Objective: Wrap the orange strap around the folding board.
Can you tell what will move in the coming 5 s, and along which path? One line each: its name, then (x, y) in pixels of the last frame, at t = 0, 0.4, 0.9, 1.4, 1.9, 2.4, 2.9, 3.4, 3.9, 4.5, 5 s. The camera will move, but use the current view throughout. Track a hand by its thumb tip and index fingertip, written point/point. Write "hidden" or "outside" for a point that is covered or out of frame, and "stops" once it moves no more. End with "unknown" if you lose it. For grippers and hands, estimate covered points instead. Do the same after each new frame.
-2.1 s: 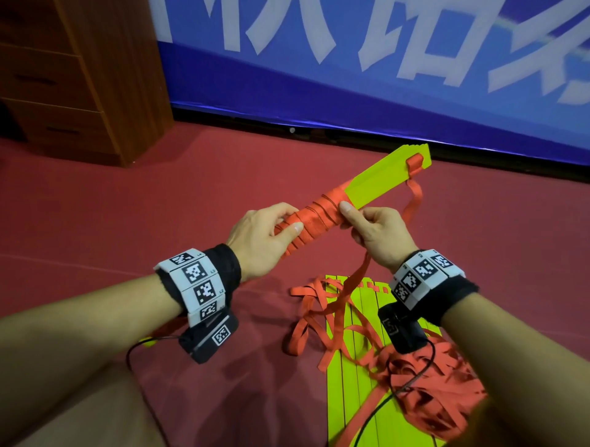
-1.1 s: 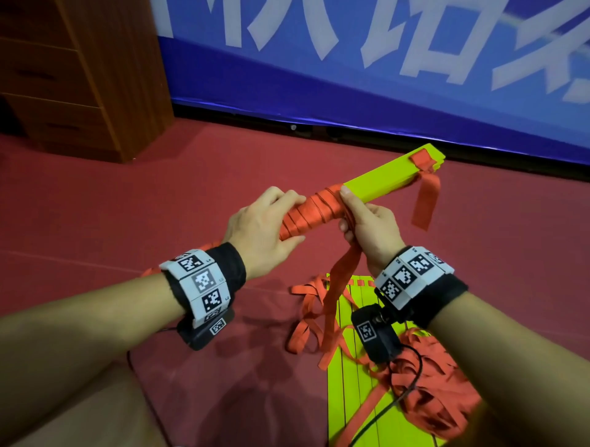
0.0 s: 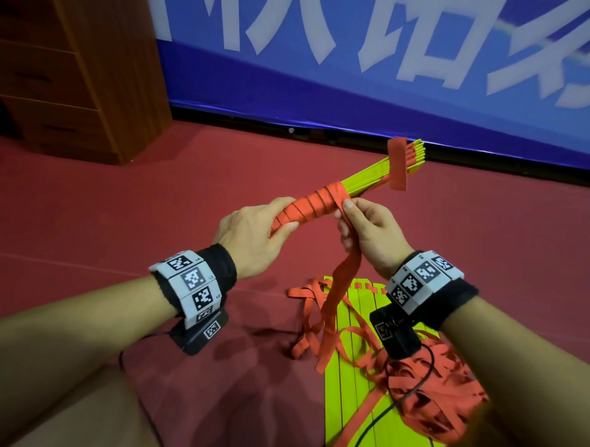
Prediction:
yellow-green folding board bundle: (304, 209) (305, 215) (304, 221) (305, 224) (305, 221) (303, 212) (303, 211) (306, 215) (305, 222) (306, 221) (302, 211)
long orange strap: (348, 266) (355, 268) (360, 267) (350, 274) (344, 270) (349, 267) (350, 263) (362, 264) (362, 267) (352, 261) (345, 255)
left hand: (292, 220)/(294, 201) (295, 225)/(294, 209) (296, 226)/(299, 219) (309, 240)/(300, 232) (305, 253)/(300, 208) (302, 236)/(295, 206) (299, 225)/(296, 201) (302, 226)/(301, 220) (300, 227)/(303, 228) (321, 251)/(296, 209) (296, 237)/(293, 202)
right hand: (345, 200)/(336, 217) (343, 204)/(339, 225) (341, 201)/(344, 231) (338, 201)/(343, 225) (341, 195)/(338, 225) (346, 188)/(330, 211) (343, 195)/(332, 212) (343, 200)/(346, 220) (340, 197)/(350, 220) (337, 190)/(343, 218) (333, 191)/(328, 212)

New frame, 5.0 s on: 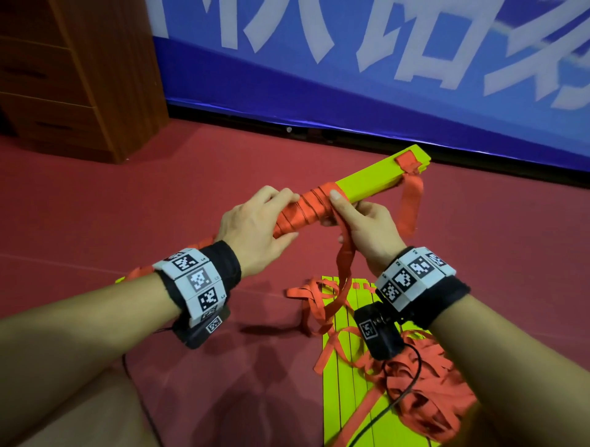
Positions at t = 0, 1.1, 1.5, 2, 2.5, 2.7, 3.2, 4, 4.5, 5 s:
yellow-green folding board bundle: (302, 211) (299, 210) (302, 212) (302, 216) (304, 225) (303, 230) (306, 225) (296, 206) (293, 210) (298, 212)
long orange strap: (346, 256) (357, 267) (361, 269) (358, 261) (361, 266) (356, 270) (358, 269) (349, 253) (351, 260) (353, 260)
left hand: (297, 238)/(294, 202) (292, 226)/(291, 195) (296, 227)/(297, 203) (300, 228)/(303, 221) (302, 230)/(304, 231) (303, 234)/(301, 238) (299, 253)/(308, 209) (291, 231)/(289, 198) (289, 230)/(287, 200) (287, 225)/(292, 203)
right hand: (334, 191)/(329, 212) (345, 195)/(340, 217) (342, 199)/(343, 220) (343, 197)/(347, 214) (343, 196)/(354, 226) (341, 197)/(354, 226) (345, 194)/(348, 228) (343, 200)/(340, 215) (334, 209)/(338, 219) (337, 209)/(341, 222)

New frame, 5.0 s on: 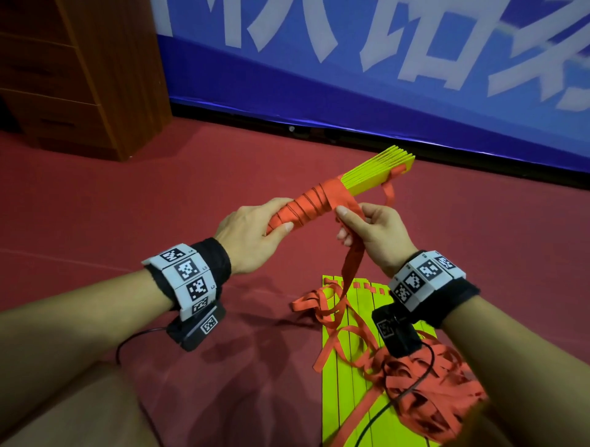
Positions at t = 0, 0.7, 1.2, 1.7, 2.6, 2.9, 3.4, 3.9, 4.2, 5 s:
yellow-green folding board bundle: (299, 210) (306, 221) (307, 225) (308, 216) (304, 214) (306, 218) (304, 233) (306, 228) (309, 218) (307, 215)
long orange strap: (353, 259) (360, 260) (356, 257) (353, 259) (358, 254) (363, 259) (355, 269) (354, 269) (357, 264) (365, 262)
left hand: (288, 223)/(293, 202) (298, 224)/(301, 229) (312, 240)/(305, 228) (309, 244)/(304, 205) (300, 228)/(299, 203) (306, 233)/(304, 221) (306, 237)/(305, 240) (321, 266)/(307, 204) (300, 244)/(307, 199) (299, 231)/(301, 208)
right hand: (338, 207)/(341, 221) (351, 199)/(356, 224) (349, 198)/(349, 217) (351, 185)/(350, 208) (349, 202)/(347, 216) (350, 200)/(357, 223) (348, 198)/(356, 226) (347, 191)/(344, 214) (354, 185)/(345, 207) (354, 200)/(353, 217)

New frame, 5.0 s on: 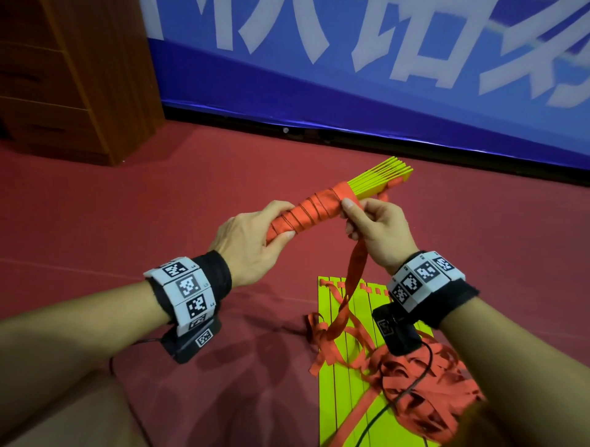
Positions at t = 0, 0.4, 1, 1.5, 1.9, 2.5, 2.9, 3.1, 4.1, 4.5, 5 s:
yellow-green folding board bundle: (298, 218) (298, 221) (298, 231) (299, 218) (295, 214) (293, 217) (292, 225) (292, 229) (297, 228) (293, 223) (291, 221)
long orange strap: (357, 263) (359, 267) (346, 265) (346, 261) (347, 262) (356, 263) (362, 263) (356, 269) (352, 274) (352, 279) (352, 279)
left hand: (290, 233)/(291, 211) (292, 236)/(294, 216) (292, 233)/(301, 218) (293, 247)/(298, 204) (282, 235)/(290, 201) (285, 233)/(293, 211) (289, 238)/(295, 224) (290, 240)/(298, 231) (294, 251)/(311, 205) (282, 244)/(301, 199) (281, 245)/(297, 201)
right hand: (345, 201)/(343, 218) (344, 202)/(344, 226) (344, 196)/(343, 224) (350, 187)/(337, 206) (341, 189)/(336, 204) (340, 200)/(347, 211) (339, 201)/(351, 224) (341, 200)/(347, 226) (341, 191)/(340, 214) (333, 202)/(338, 220) (334, 201)/(332, 214)

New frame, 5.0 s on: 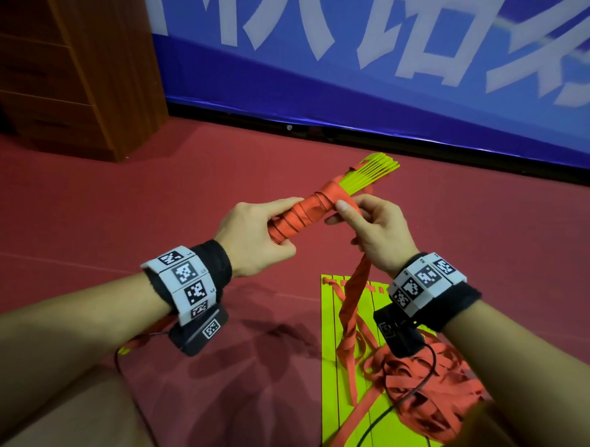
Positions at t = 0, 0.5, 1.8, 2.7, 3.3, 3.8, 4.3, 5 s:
yellow-green folding board bundle: (297, 218) (296, 228) (299, 218) (299, 220) (295, 246) (301, 230) (300, 225) (295, 228)
left hand: (288, 243)/(303, 198) (291, 249)/(311, 224) (299, 240)/(299, 197) (296, 232)/(303, 213) (307, 238)/(305, 238) (304, 257)/(300, 214) (307, 247)/(301, 218) (301, 240)/(304, 226)
right hand: (341, 199)/(338, 211) (336, 202)/(344, 222) (354, 188)/(344, 202) (349, 193)/(358, 213) (347, 189)/(352, 216) (352, 188)/(358, 216) (363, 182)/(348, 205) (352, 188)/(346, 206)

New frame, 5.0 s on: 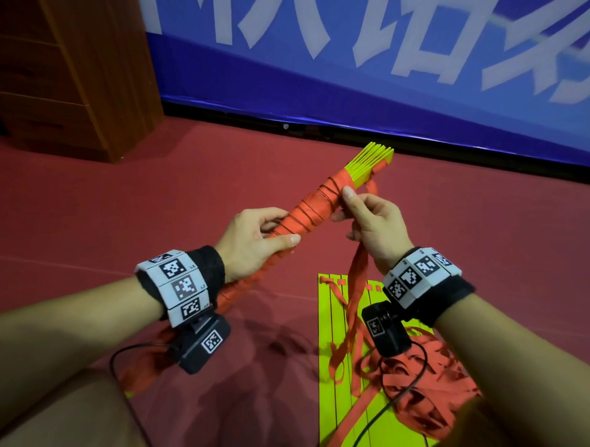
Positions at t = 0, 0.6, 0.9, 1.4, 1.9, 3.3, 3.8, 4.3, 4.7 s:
yellow-green folding board bundle: (289, 228) (292, 249) (294, 234) (290, 219) (285, 214) (290, 251) (294, 224) (289, 218) (289, 223)
long orange strap: (358, 269) (355, 267) (354, 265) (354, 266) (353, 264) (344, 265) (341, 265) (348, 268) (353, 267)
left hand: (295, 240)/(298, 225) (302, 234)/(303, 240) (312, 247)/(294, 209) (293, 243)/(282, 212) (294, 233)/(285, 208) (306, 237)/(299, 245) (298, 243)/(296, 211) (296, 239)/(289, 212) (294, 238)/(292, 217)
right hand: (347, 186)/(340, 204) (347, 186)/(349, 216) (350, 179)/(351, 208) (341, 181)/(342, 195) (344, 183)/(348, 190) (337, 180)/(340, 207) (343, 176)/(343, 209) (339, 186)/(338, 201) (340, 192)/(343, 206)

